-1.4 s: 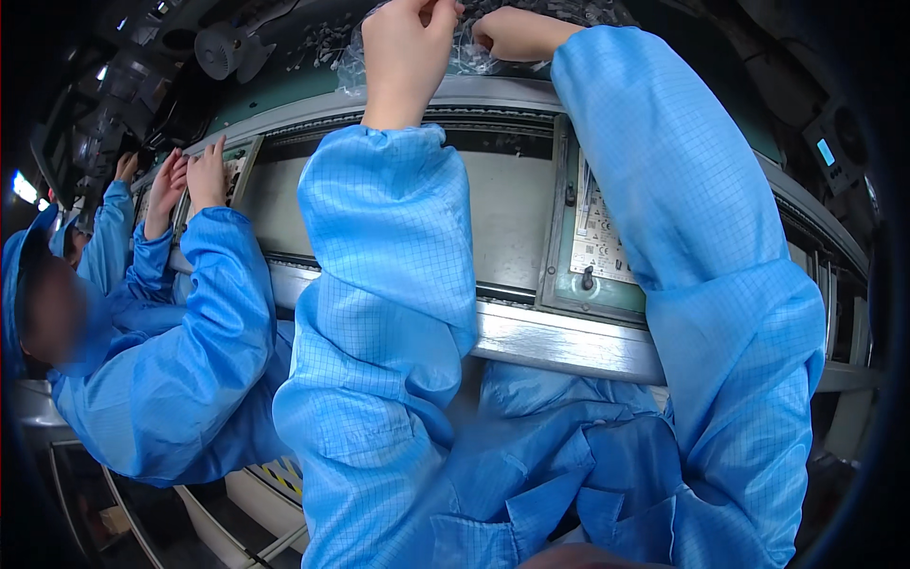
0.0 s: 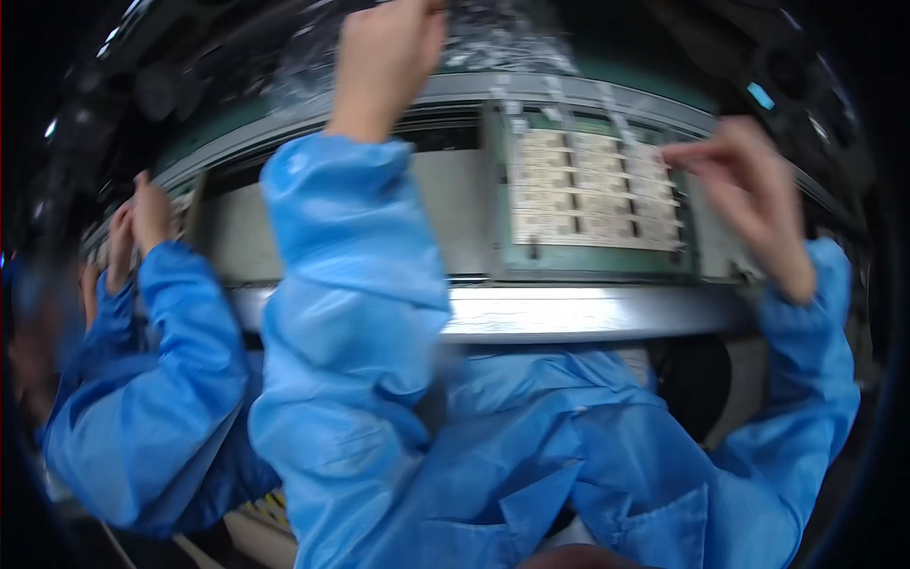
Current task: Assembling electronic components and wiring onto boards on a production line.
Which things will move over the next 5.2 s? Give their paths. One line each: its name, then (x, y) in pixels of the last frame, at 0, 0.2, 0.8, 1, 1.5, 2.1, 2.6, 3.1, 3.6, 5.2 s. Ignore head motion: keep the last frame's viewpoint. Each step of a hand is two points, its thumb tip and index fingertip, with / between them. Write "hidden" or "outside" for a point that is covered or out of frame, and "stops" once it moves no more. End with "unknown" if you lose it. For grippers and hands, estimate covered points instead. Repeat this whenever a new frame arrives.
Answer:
thin grey wire with white connector: hidden hidden (621, 122) (613, 119) (587, 142) (587, 144) (587, 146) (580, 152) stops
thin grey wire with white connector: hidden outside outside outside hidden hidden (506, 15) (529, 161) (526, 170) (527, 182)
left hand: (446, 10)/(437, 8) (459, 21)/(453, 15) (468, 35)/(461, 24) (454, 27)/(441, 16) (469, 20)/(470, 14) (475, 38)/(473, 30) (506, 45)/(514, 37) (508, 220)/(510, 210) (497, 228)/(501, 222) (435, 72)/(434, 57)
right hand: (705, 170)/(692, 156) (712, 228)/(702, 214) (670, 187)/(658, 181) (661, 181)/(644, 165) (612, 210)/(615, 204) (614, 216)/(616, 213) (619, 223)/(607, 218) (668, 138)/(660, 144) (674, 139)/(665, 140) (583, 94)/(573, 87)

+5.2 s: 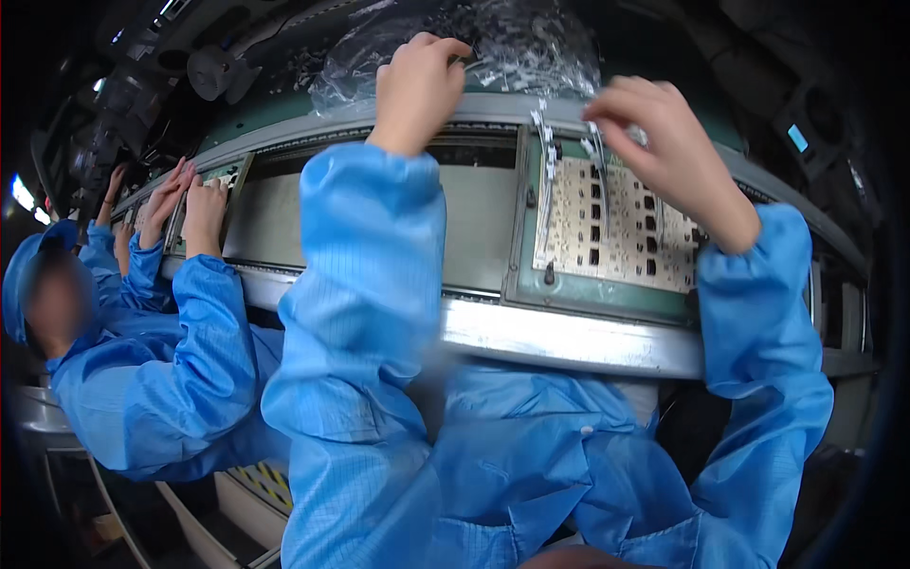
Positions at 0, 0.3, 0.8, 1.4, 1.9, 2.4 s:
thin grey wire with white connector: hidden hidden hidden hidden (473, 83) (477, 55)
left hand: (478, 91)/(478, 76) (441, 80)/(448, 67) (447, 89)/(452, 87) (458, 79)/(455, 73) (458, 89)/(462, 81) (462, 71)/(462, 67)
right hand: (610, 124)/(601, 117) (464, 59)/(455, 58) (464, 64)/(458, 57) (466, 14)/(458, 26) (480, 78)/(470, 72) (488, 35)/(484, 37)

